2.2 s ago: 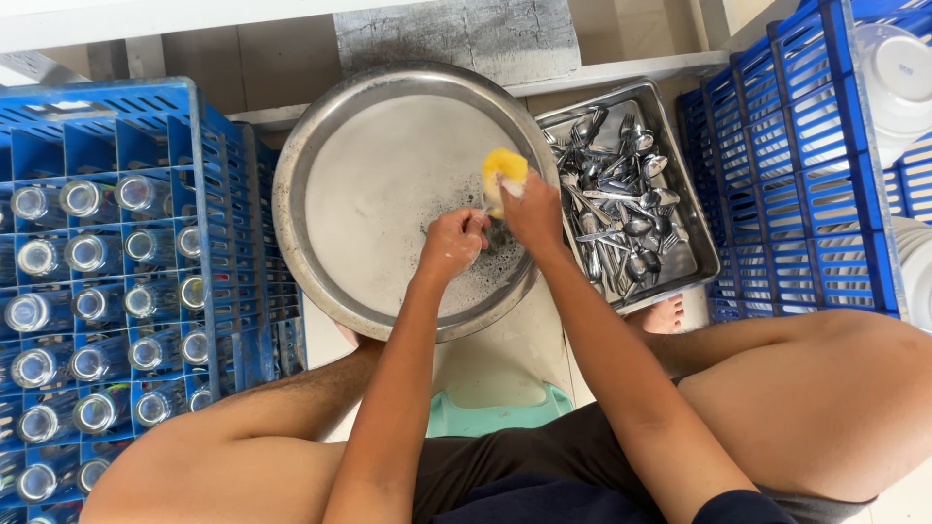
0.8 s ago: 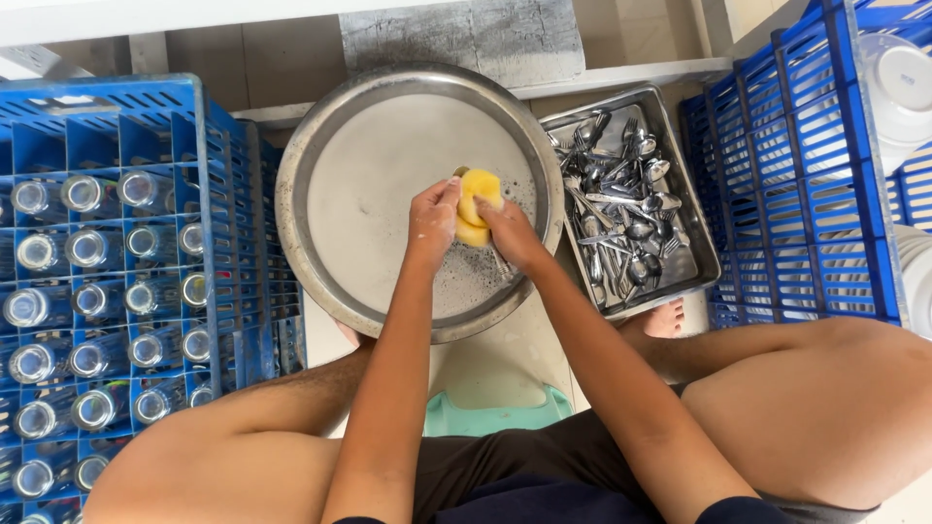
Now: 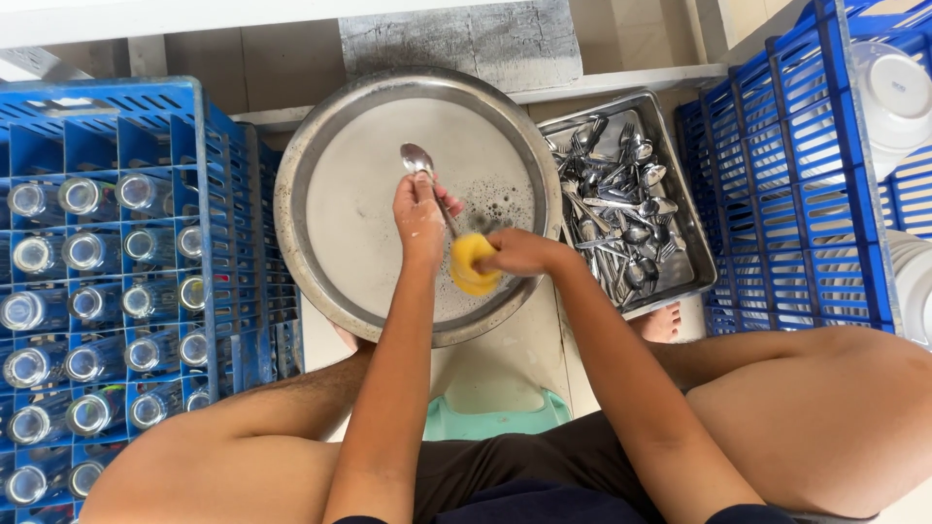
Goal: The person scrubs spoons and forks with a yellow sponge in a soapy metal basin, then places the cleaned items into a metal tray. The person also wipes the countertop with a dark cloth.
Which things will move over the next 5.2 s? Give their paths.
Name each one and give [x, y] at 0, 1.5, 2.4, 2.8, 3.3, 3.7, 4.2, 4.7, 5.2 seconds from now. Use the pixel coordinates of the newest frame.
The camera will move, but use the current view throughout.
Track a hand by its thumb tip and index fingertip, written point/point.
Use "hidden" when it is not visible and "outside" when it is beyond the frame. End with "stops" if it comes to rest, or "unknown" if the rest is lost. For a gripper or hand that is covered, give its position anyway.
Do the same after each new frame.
yellow sponge: [472, 263] [480, 204] [493, 232] [464, 201] [444, 214] [422, 219] [434, 225] [480, 218] [500, 225]
metal spoon: [434, 195] [464, 198] [452, 199] [480, 220] [480, 224] [489, 209] [494, 210] [500, 212] [583, 216]
left hand: [421, 177]/[439, 177] [468, 194]/[465, 187] [456, 178]/[448, 183] [479, 208]/[479, 210] [451, 220]/[455, 218] [434, 223]/[436, 220] [434, 235]/[428, 214] [484, 220]/[468, 201] [502, 224]/[483, 213]
right hand: [478, 266]/[476, 264] [468, 219]/[466, 214] [482, 231]/[502, 220] [485, 207]/[489, 195] [472, 226]/[481, 215] [478, 245]/[498, 219] [480, 234]/[493, 219] [498, 211]/[498, 204] [587, 217]/[583, 217]

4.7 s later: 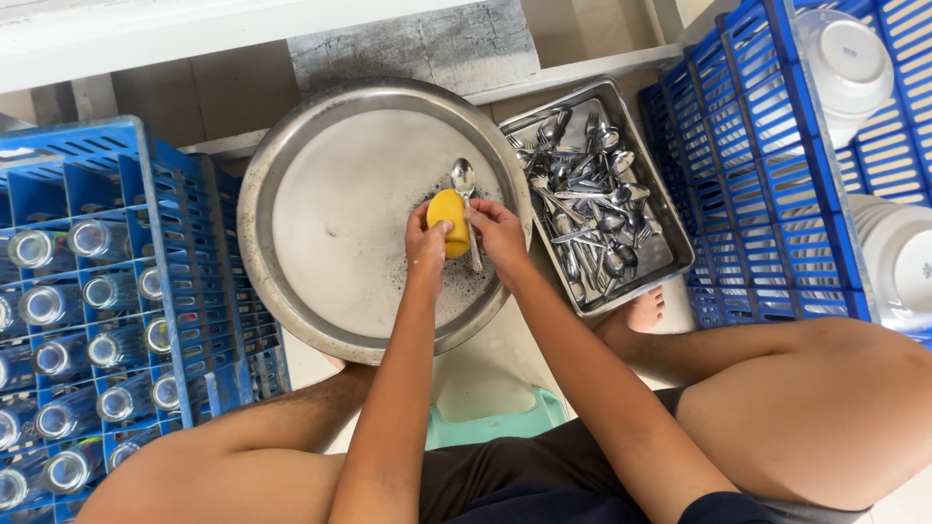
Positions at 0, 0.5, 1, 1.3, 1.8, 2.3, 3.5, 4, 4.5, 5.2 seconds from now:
yellow sponge: [449, 221] [471, 226] [446, 227] [416, 239] [410, 241] [425, 238] [425, 213] [423, 213] [432, 205] [437, 206]
metal spoon: [469, 213] [554, 208] hidden hidden hidden hidden hidden hidden hidden hidden
left hand: [452, 223]/[435, 205] [471, 225]/[453, 215] [436, 205]/[436, 214] [405, 219]/[408, 230] [397, 220]/[397, 230] [414, 211]/[415, 223] [411, 184]/[417, 199] [407, 184]/[416, 196] [420, 176]/[424, 186] [423, 178]/[431, 188]
right hand: [467, 212]/[466, 205] [558, 208]/[555, 209] [494, 215]/[495, 199] [464, 215]/[462, 216] [440, 215]/[437, 215] [440, 221]/[440, 257] [451, 252]/[444, 215] [461, 202]/[455, 232] [430, 252]/[441, 199] [452, 253]/[462, 210]

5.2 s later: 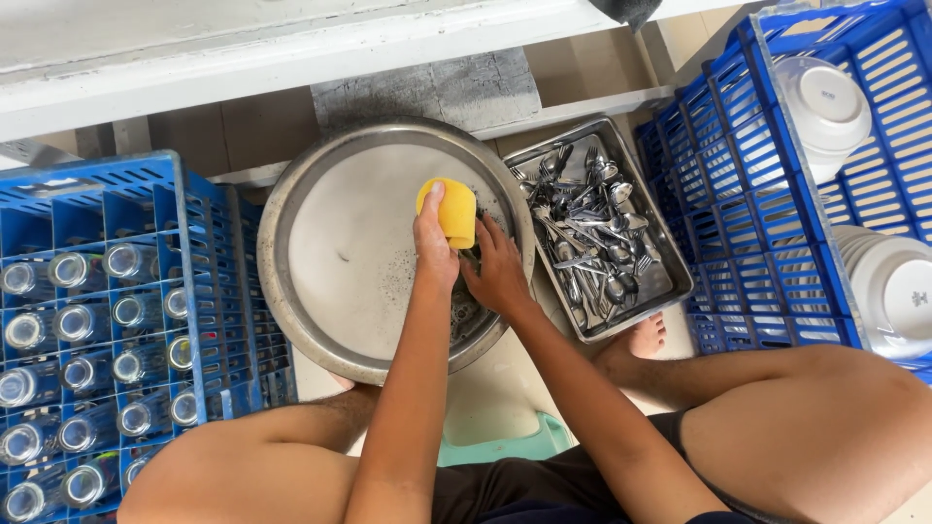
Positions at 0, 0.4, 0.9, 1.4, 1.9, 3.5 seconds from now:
yellow sponge: [451, 211] [459, 205] [460, 196] [459, 177] stops
dark cloth: [626, 10] [626, 10] [626, 10] outside outside outside
left hand: [440, 184]/[446, 196] [443, 180]/[452, 192] [438, 178]/[452, 182] [436, 160]/[451, 156] stops
right hand: [464, 258]/[474, 218] [474, 246]/[479, 213] [489, 223]/[487, 196] outside outside outside

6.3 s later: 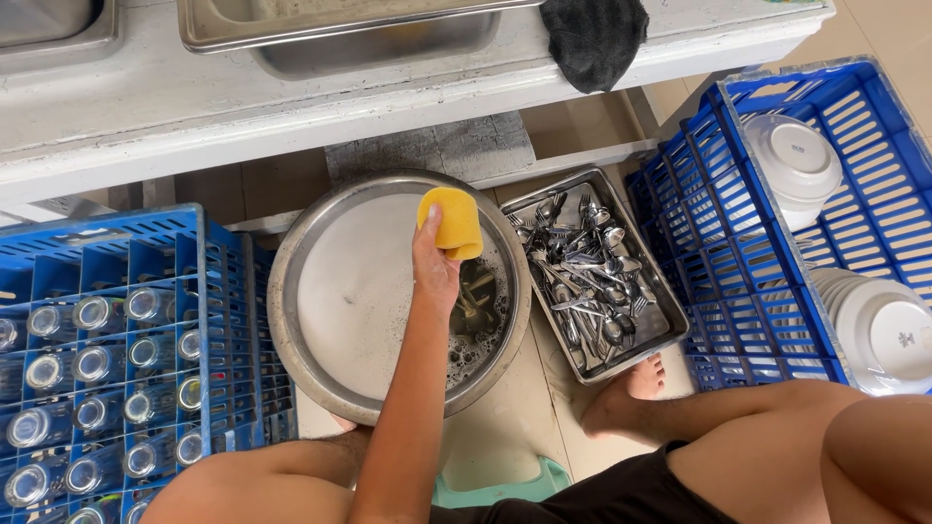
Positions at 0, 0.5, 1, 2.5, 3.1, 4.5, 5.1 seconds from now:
yellow sponge: [453, 223] [462, 227] [458, 232] [488, 282] [487, 282] [468, 292] [444, 265]
left hand: [428, 208]/[440, 204] [438, 211]/[452, 211] [434, 216]/[448, 215] [455, 316]/[444, 296] [457, 331]/[462, 314] [434, 295]/[431, 297] [433, 295]/[447, 290]

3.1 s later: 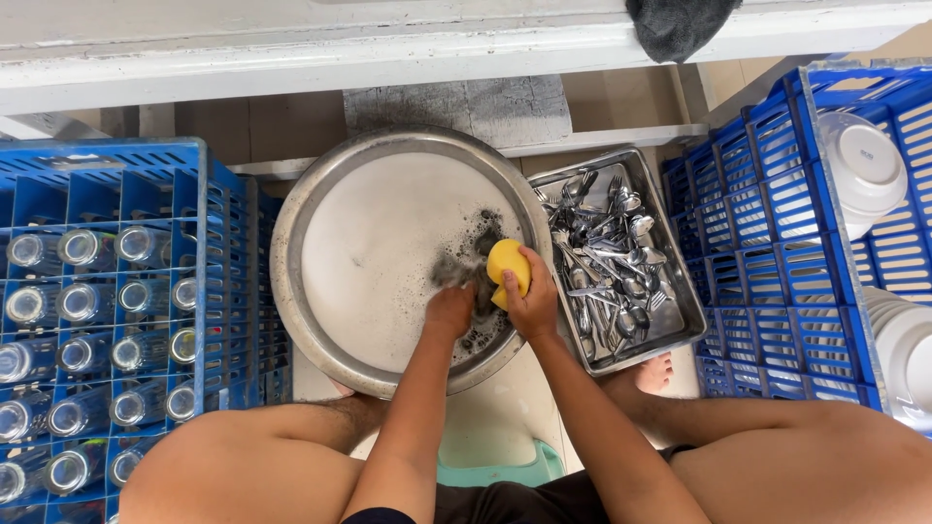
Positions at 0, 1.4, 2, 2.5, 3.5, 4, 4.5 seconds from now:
yellow sponge: [507, 269] [482, 275] [463, 245] [468, 238] [477, 238] [469, 226] [446, 229]
metal spoon: hidden hidden [440, 248] [451, 244] [472, 235] [459, 227] [444, 218]
left hand: [464, 313]/[471, 295] [447, 276]/[443, 277] [446, 276]/[462, 271] [443, 254]/[456, 258] [455, 267]/[470, 275] [445, 247]/[461, 244] [421, 259]/[428, 246]
right hand: [508, 271]/[521, 249] [473, 295]/[479, 258] [461, 258]/[457, 245] [470, 232]/[461, 229] [464, 240]/[478, 235] [477, 225]/[464, 234] [433, 229]/[442, 227]

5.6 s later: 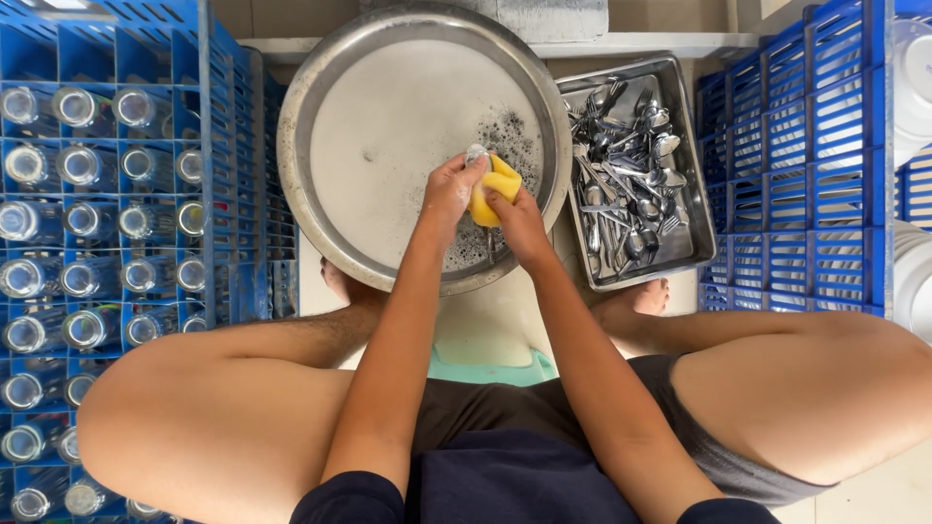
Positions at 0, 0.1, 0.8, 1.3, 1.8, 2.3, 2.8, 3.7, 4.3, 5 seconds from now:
yellow sponge: [495, 191] [491, 196] [480, 216] [495, 192] [519, 179] [508, 179] [474, 182] [482, 190] [516, 183] [543, 201]
metal spoon: [484, 201] [481, 202] [441, 138] [478, 180] [491, 173] [494, 177] [505, 166] [549, 174] hidden hidden
left hand: [485, 154]/[491, 158] [483, 151]/[488, 156] [442, 137]/[459, 144] [468, 196]/[474, 183] [494, 187]/[505, 189] [502, 174]/[506, 172] [453, 184]/[459, 177] [470, 175]/[465, 191] [507, 184]/[503, 174] [474, 247]/[476, 230]
right hand: [482, 191]/[484, 186] [481, 201]/[481, 195] [484, 239]/[490, 214] [482, 195]/[504, 173] [513, 174]/[539, 161] [494, 197]/[498, 194] [522, 178]/[506, 178] [541, 185]/[540, 190] [546, 168]/[559, 164] [546, 196]/[558, 181]

